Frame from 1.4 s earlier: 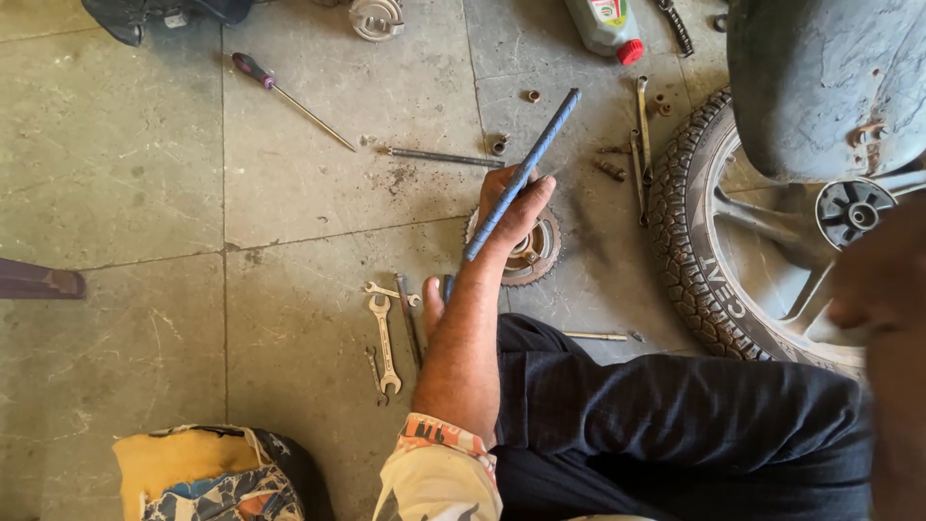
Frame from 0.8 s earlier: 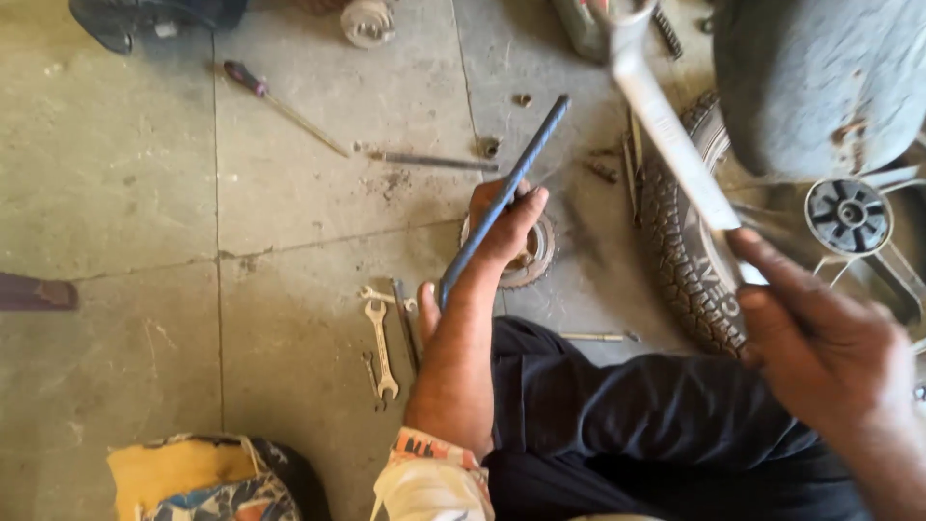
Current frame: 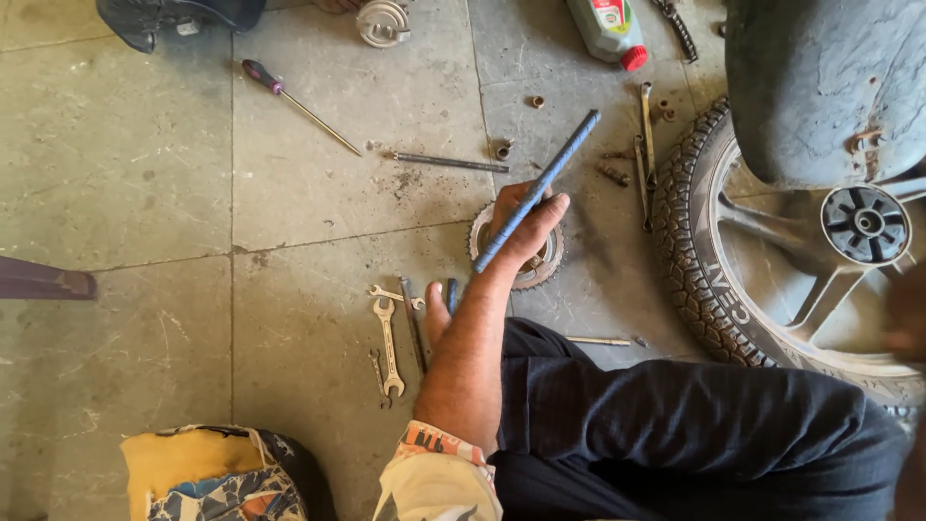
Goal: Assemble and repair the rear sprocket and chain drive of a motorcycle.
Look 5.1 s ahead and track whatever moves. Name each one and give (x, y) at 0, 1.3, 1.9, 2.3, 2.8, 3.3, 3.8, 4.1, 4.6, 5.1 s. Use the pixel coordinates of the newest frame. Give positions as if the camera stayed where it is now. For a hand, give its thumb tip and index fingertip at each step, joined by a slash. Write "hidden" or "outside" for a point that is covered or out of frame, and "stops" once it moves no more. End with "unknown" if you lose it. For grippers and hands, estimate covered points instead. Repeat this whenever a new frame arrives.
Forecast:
blue T-handle socket wrench: (538, 191) (529, 185) (517, 187) (525, 196) (531, 198) (536, 202) (536, 195) (535, 198) (430, 222) (348, 238)
large silver ring spanner: hidden hidden (683, 170) (716, 177) (845, 156) (635, 163) (760, 135) (578, 214) (636, 230) (598, 248)
left hand: (565, 198)/(546, 216) (555, 191)/(538, 208) (547, 195)/(532, 211) (552, 203)/(538, 221) (556, 205)/(541, 222) (563, 204)/(542, 224) (560, 200)/(538, 219) (558, 202)/(548, 217) (406, 193)/(408, 205) (277, 220)/(298, 226)
right hand: (769, 312)/(755, 267) (828, 273)/(810, 232) (727, 312)/(750, 227) (748, 340)/(772, 258) (784, 304)/(808, 237) (681, 306)/(693, 229) (771, 313)/(808, 228) (661, 323)/(652, 275) (663, 291)/(673, 257) (615, 285)/(618, 265)

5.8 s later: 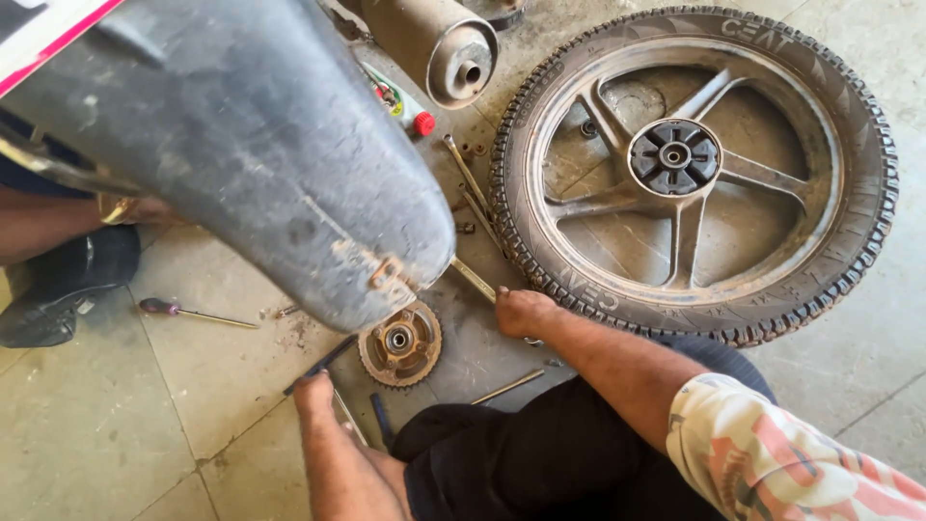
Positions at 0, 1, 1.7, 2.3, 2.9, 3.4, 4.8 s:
blue T-handle socket wrench: (333, 394) hidden hidden (350, 342) stops
large silver ring spanner: (479, 284) (545, 148) hidden hidden (461, 213) (499, 216) (328, 263)
small dark seal ring: hidden hidden hidden hidden (454, 235) (454, 235) (396, 279)
left hand: (322, 365)/(311, 372) (560, 334)/(537, 309) (576, 374)/(555, 349) (579, 312)/(559, 277) (616, 318)/(600, 307) (613, 330)/(623, 330) (620, 311)/(633, 299)
right hand: (502, 297)/(512, 304) (550, 197)/(561, 173) (527, 88)/(539, 88) (506, 152)/(512, 141) (514, 211)/(519, 182) (564, 246)/(555, 215) (419, 282)/(415, 271)

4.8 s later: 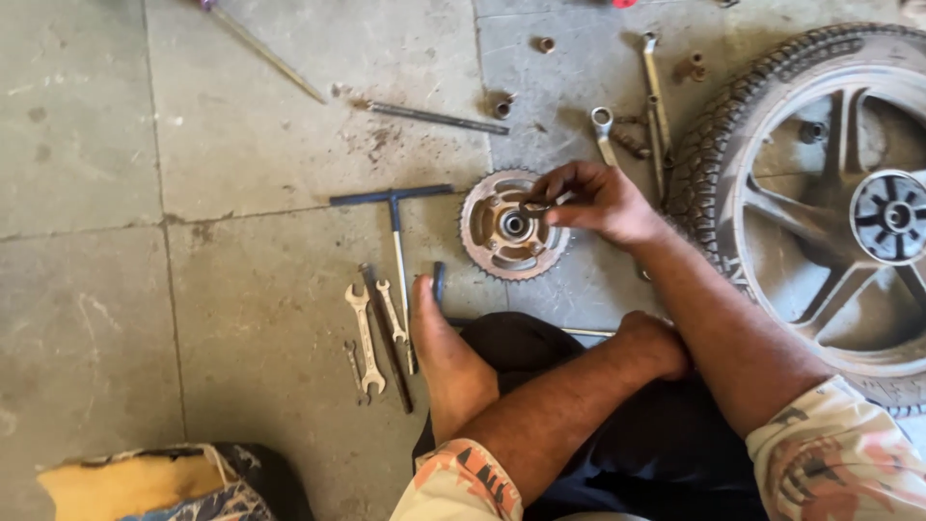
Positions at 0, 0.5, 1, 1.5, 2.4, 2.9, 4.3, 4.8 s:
large silver ring spanner: (613, 171) (613, 171) (613, 171) (613, 171) (626, 190) (596, 212) (577, 224) (594, 220)
small dark seal ring: (535, 205) (529, 219) (520, 222) (516, 224) hidden hidden hidden hidden
left hand: (694, 358)/(697, 347) (689, 367)/(690, 350) (690, 366)/(687, 347) (685, 364)/(687, 350) (684, 365)/(687, 363) (683, 364)/(682, 355) (680, 363)/(681, 356) (676, 362)/(674, 354)
right hand: (554, 225)/(546, 203) (539, 243)/(520, 204) (531, 241)/(516, 207) (535, 237)/(523, 207) (654, 210)/(655, 214) (616, 220)/(618, 230) (581, 224)/(598, 230) (600, 221)/(614, 223)

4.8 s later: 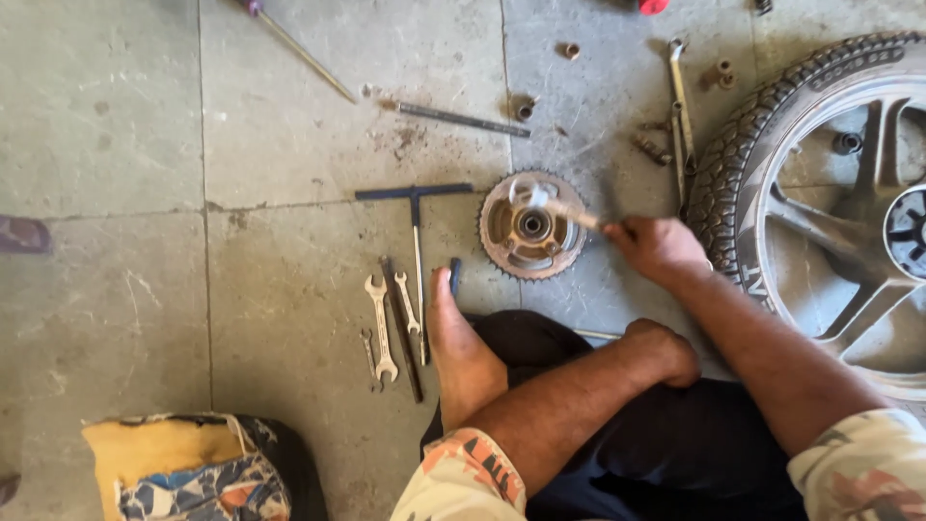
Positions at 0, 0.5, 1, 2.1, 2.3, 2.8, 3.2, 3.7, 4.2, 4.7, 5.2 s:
large silver ring spanner: (593, 223) (576, 223) (574, 237) (691, 224) (697, 257) stops
rear sprocket with hub: (532, 224) (532, 224) (532, 224) (557, 212) (533, 213) (512, 216) (518, 221) (513, 218) (537, 223) (534, 208) (538, 203)
short rusty axle sleeve: (653, 151) (653, 151) (653, 151) (653, 151) (653, 151) (653, 166) (654, 178) (655, 194) (712, 237) (646, 237) (635, 224)
left hand: (683, 373)/(683, 367) (687, 375)/(688, 368) (677, 370)/(683, 360) (575, 211)/(560, 196) (541, 201)/(521, 183) (516, 220)/(488, 176) (548, 229)/(485, 177) (539, 230)/(484, 172) (498, 176)/(542, 156) (486, 178)/(530, 160) (489, 190)/(543, 175)
right hand: (608, 229)/(623, 231) (593, 233)/(604, 239) (585, 241)/(604, 247) (646, 295)/(651, 278) (615, 319)/(618, 295) (608, 177)/(615, 145) (595, 176)/(601, 147) (669, 201)/(682, 172) (740, 252)/(741, 217) (654, 261)/(665, 234) (629, 245)/(649, 241)

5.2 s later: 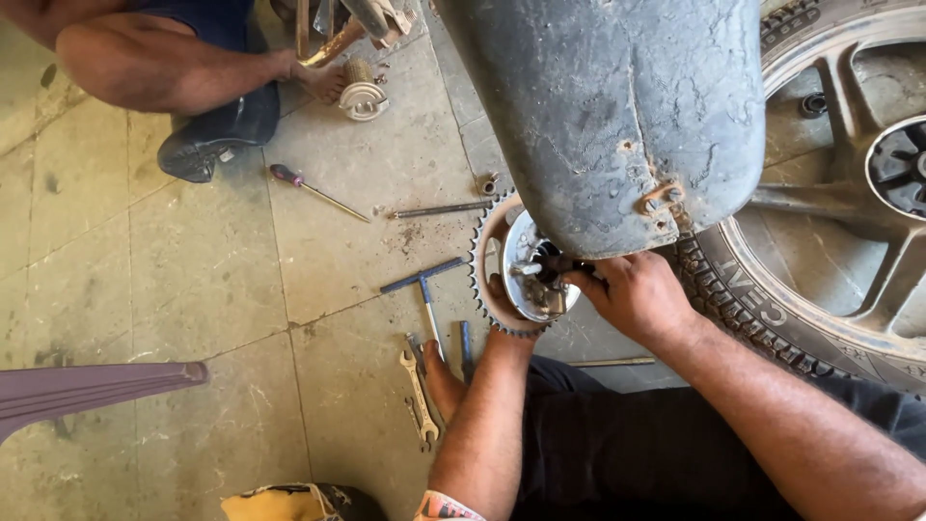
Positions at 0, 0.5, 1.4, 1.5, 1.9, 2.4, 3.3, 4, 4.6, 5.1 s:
rear sprocket with hub: (521, 266) (530, 272) (530, 264) (530, 257) (561, 260) (591, 256) (620, 295) (594, 269) (606, 271) (585, 273)
left hand: (489, 266)/(529, 241) (488, 270)/(537, 246) (491, 262)/(536, 226) (522, 247)/(536, 226) (551, 258)/(540, 246) (578, 251)/(565, 268) (522, 184)/(509, 164) (528, 246)/(522, 236) (566, 269)/(544, 248) (571, 274)/(552, 253)
right hand: (573, 283)/(594, 274) (568, 281)/(570, 260) (598, 245)/(595, 221) (569, 275)/(574, 245) (570, 273)/(568, 263) (600, 261)/(596, 253) (637, 234)/(622, 227) (633, 253)/(618, 239) (610, 264)/(605, 251) (594, 280)/(598, 247)

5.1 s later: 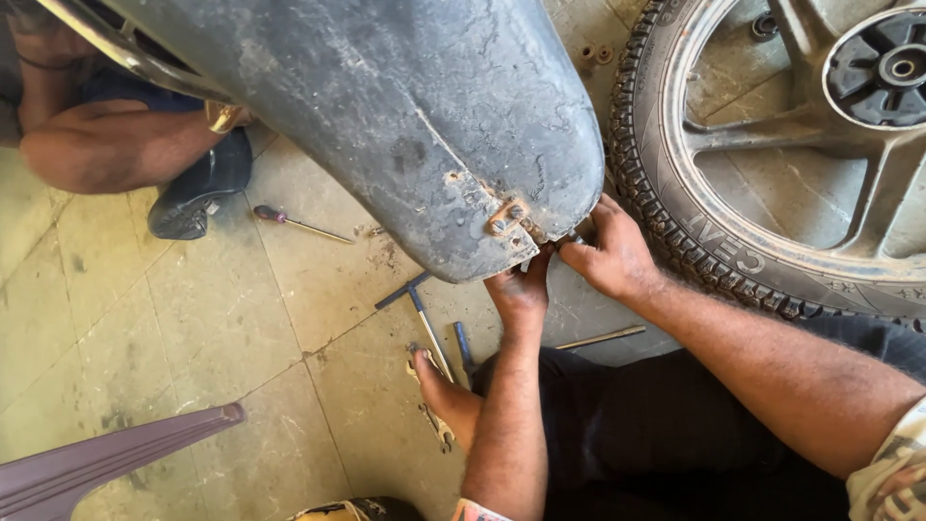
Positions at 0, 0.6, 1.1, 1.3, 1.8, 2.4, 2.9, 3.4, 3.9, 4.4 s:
rear sprocket with hub: (561, 243) (570, 253) (578, 260) (578, 261) (579, 259) (584, 244) (584, 227) (631, 206) (577, 208) (581, 196)
long blue T-handle socket wrench: (579, 342) (579, 342) (579, 342) (579, 342) (579, 342) (579, 342) (620, 338) (443, 280) (455, 263) (455, 263)
metal hex nut: hidden hidden hidden hidden hidden (532, 249) (539, 242) (546, 235) (553, 228) hidden
left hand: (550, 245)/(525, 228) (545, 244)/(528, 231) (542, 241)/(533, 234) (544, 243)/(533, 234) (542, 240)/(528, 232) (558, 247)/(530, 229) (606, 318)/(606, 317) (456, 269)/(450, 267) (562, 241)/(560, 224) (558, 210)/(570, 217)
right hand: (568, 250)/(571, 214) (572, 251)/(572, 214) (583, 232)/(580, 210) (578, 232)/(578, 201) (583, 237)/(582, 213) (599, 214)/(609, 180) (615, 213)/(604, 192) (672, 206)/(659, 185) (614, 211)/(615, 193) (591, 229)/(600, 194)

